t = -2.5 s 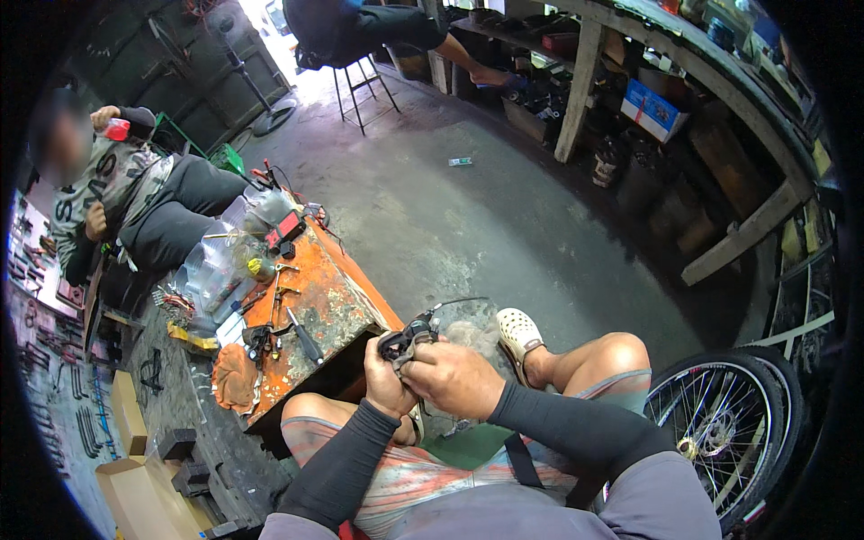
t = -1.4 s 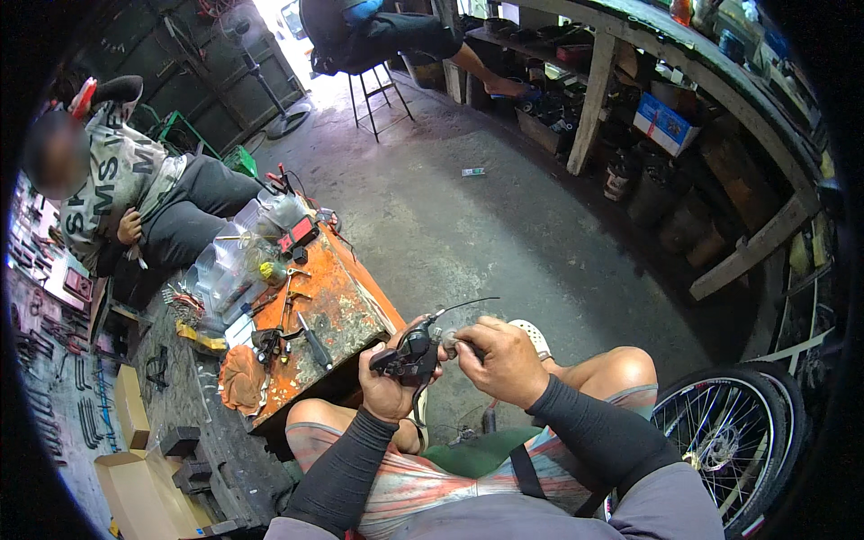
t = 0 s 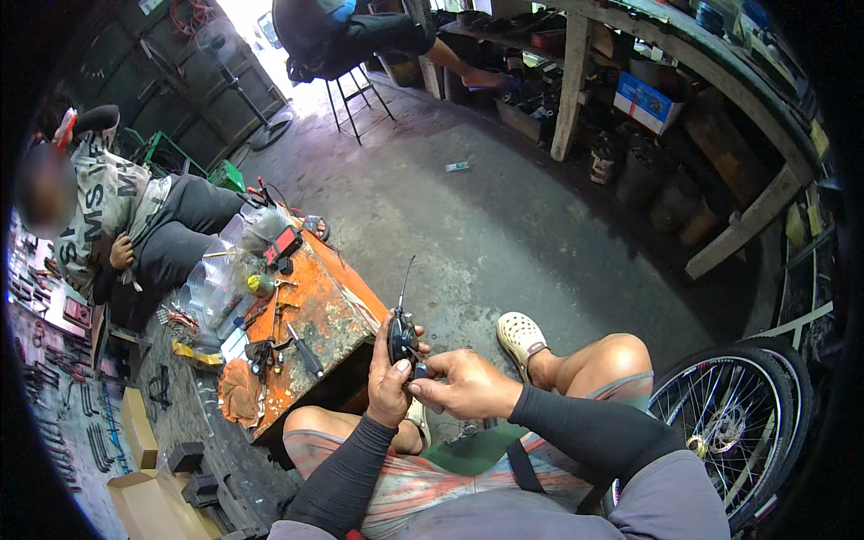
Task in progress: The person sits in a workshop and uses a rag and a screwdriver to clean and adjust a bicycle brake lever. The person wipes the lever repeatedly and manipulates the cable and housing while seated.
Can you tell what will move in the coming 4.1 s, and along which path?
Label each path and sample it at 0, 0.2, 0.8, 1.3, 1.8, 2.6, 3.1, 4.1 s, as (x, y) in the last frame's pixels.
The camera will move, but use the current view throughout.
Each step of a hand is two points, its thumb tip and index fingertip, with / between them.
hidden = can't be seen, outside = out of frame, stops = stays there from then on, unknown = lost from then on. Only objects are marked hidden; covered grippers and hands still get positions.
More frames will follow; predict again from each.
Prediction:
black bicycle brake lever and shifter with cable: (402, 343) (405, 343) (424, 347) (426, 348) (411, 359) (406, 361) (398, 365) (388, 366)
dirty grey-brown rag: hidden (450, 409) (506, 319) (487, 331) (467, 342) (447, 416) (444, 420) (439, 429)
left hand: (405, 362)/(390, 311) (400, 352)/(395, 315) (428, 358)/(411, 322) (431, 358)/(416, 322) (400, 343)/(419, 342) (386, 343)/(405, 320) (377, 361)/(399, 317) (373, 380)/(399, 338)
right hand: (415, 386)/(429, 392) (420, 379)/(430, 390) (442, 357)/(449, 345) (444, 353)/(449, 346) (464, 337)/(469, 325) (423, 386)/(438, 386) (423, 400)/(437, 386) (415, 400)/(436, 397)

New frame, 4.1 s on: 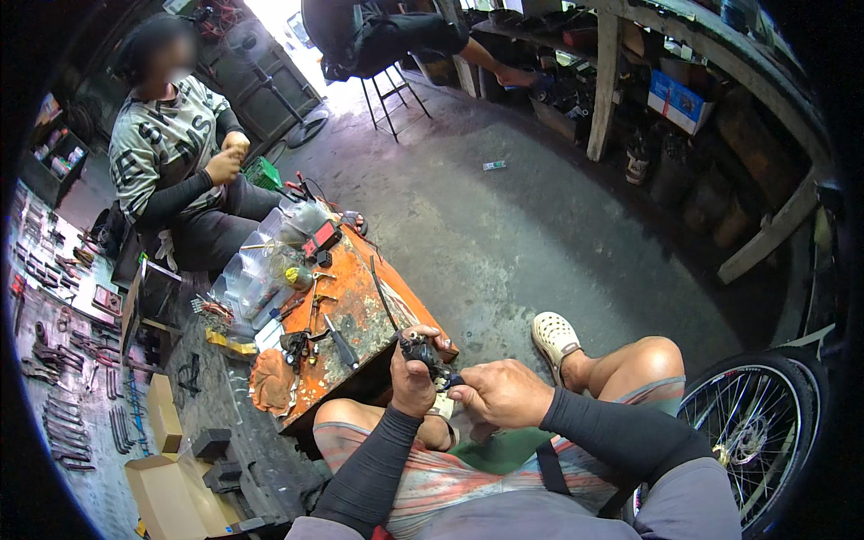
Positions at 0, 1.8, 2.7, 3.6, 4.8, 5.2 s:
black bicycle brake lever and shifter with cable: (425, 359) (432, 370) (448, 344) (442, 341) (444, 341) (450, 345)
dirty grey-brown rag: (473, 424) (476, 431) (485, 406) (509, 381) (505, 380) (511, 384)
left hand: (411, 372)/(438, 332) (389, 340)/(433, 340) (425, 327)/(447, 314) (439, 338)/(433, 323) (446, 342)/(438, 320) (447, 345)/(444, 323)
right hand: (451, 394)/(471, 391) (444, 407)/(466, 367) (473, 366)/(474, 325) (484, 339)/(484, 317) (476, 366)/(473, 322) (479, 372)/(476, 339)

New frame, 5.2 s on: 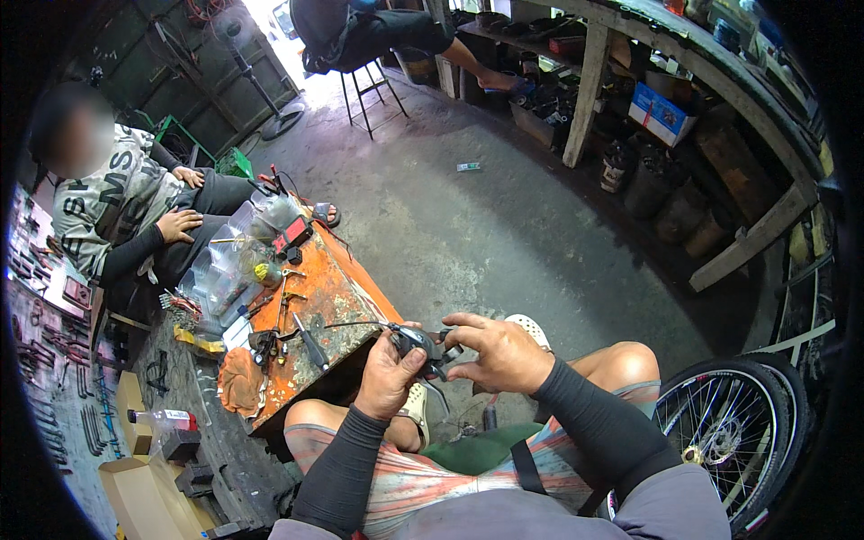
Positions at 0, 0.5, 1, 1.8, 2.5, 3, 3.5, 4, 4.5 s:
black bicycle brake lever and shifter with cable: (421, 348) (423, 354) (425, 357) (428, 359) (425, 350) (434, 353) (454, 386) (448, 387) (445, 402)
dirty grey-brown rag: (483, 387) hidden hidden hidden hidden (473, 377) (495, 368) (492, 362) (494, 372)
left hand: (419, 348)/(415, 326) (416, 338)/(422, 337) (423, 342)/(427, 343) (429, 348)/(431, 342) (437, 352)/(426, 337) (440, 372)/(429, 347) (463, 401)/(466, 369) (451, 414)/(453, 370) (446, 424)/(451, 387)
right hand: (451, 375)/(448, 342) (442, 381)/(447, 347) (452, 385)/(449, 350) (446, 387)/(455, 357) (453, 387)/(456, 356) (447, 347)/(441, 322) (481, 301)/(475, 310) (480, 308)/(477, 315) (479, 330)/(476, 339)

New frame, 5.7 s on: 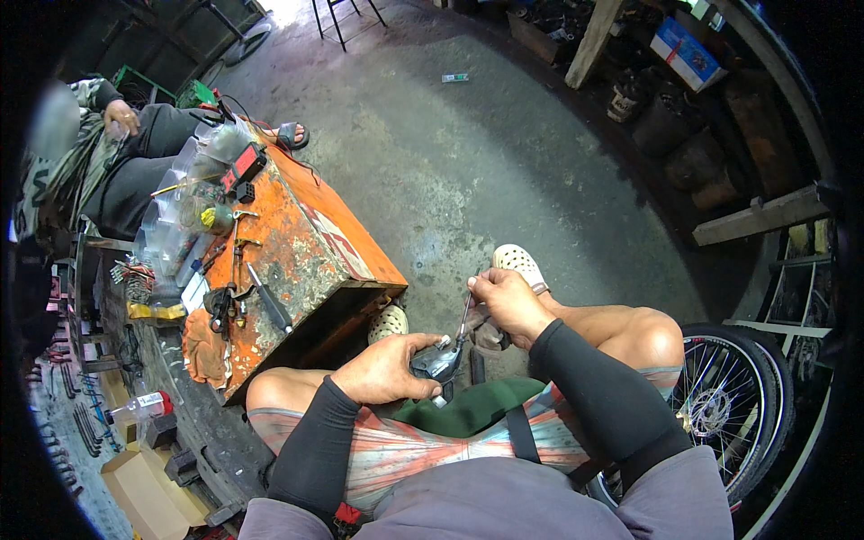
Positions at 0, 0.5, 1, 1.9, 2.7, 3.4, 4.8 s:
black bicycle brake lever and shifter with cable: (436, 362) (434, 360) (433, 355) (418, 310) (418, 307) (392, 294) (408, 289)
dirty grey-brown rag: (486, 329) (485, 324) (487, 327) (466, 364) (469, 365) (486, 283) (474, 248)
left hand: (436, 393)/(441, 344) (435, 392)/(443, 342) (436, 383)/(438, 336) (409, 328)/(416, 292) (430, 342)/(429, 293) (411, 318)/(404, 269) (425, 316)/(424, 270)
right hand: (469, 281)/(467, 292) (468, 275)/(464, 286) (466, 274)/(464, 288) (434, 317)/(431, 310) (434, 312)/(435, 316) (484, 267)/(474, 256) (453, 276)/(448, 257)

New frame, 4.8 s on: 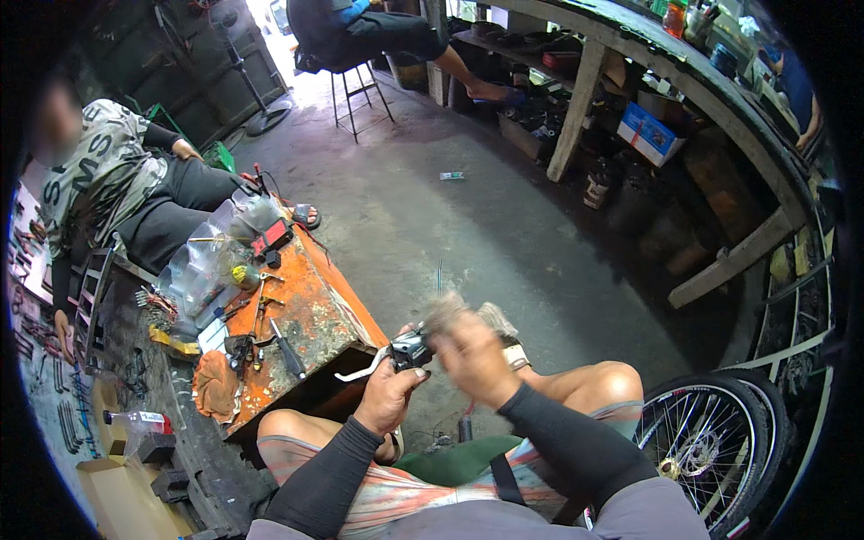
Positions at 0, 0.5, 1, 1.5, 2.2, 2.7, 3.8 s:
dirty grey-brown rag: (462, 316) (423, 332) (488, 297) (440, 316) (479, 393) (455, 372) (477, 381)
left hand: (422, 373)/(421, 337) (416, 372)/(416, 340) (371, 329)/(407, 322) (383, 337)/(399, 326) (398, 355)/(405, 332) (398, 351)/(407, 334) (400, 358)/(412, 344)
right hand: (444, 337)/(441, 323) (442, 348)/(431, 332) (487, 304)/(486, 298) (439, 332)/(448, 327) (440, 358)/(447, 351) (441, 322)/(437, 325) (454, 342)/(445, 341)

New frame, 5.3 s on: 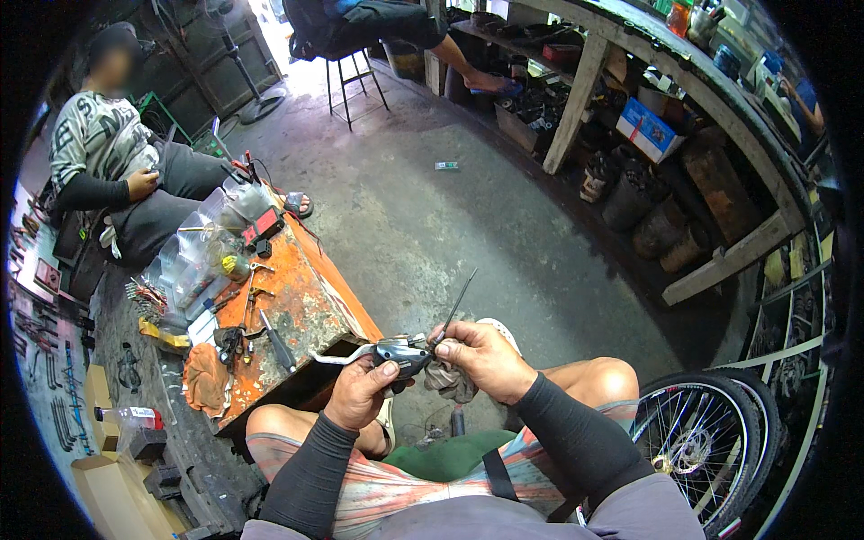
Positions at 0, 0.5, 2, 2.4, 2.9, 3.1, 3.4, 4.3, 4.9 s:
left hand: (394, 364)/(409, 343) (389, 368)/(406, 349) (394, 375)/(409, 353) (393, 369)/(408, 348) (392, 369)/(406, 348) (393, 368)/(407, 347) (391, 367)/(405, 347) (393, 351)/(354, 325) (416, 382)/(410, 352)
right hand: (437, 348)/(428, 346) (435, 353)/(427, 352) (445, 349)/(438, 351) (443, 343)/(440, 348) (443, 341)/(441, 347) (444, 339)/(438, 343) (443, 343)/(438, 347) (439, 343)/(434, 358) (426, 371)/(419, 362)

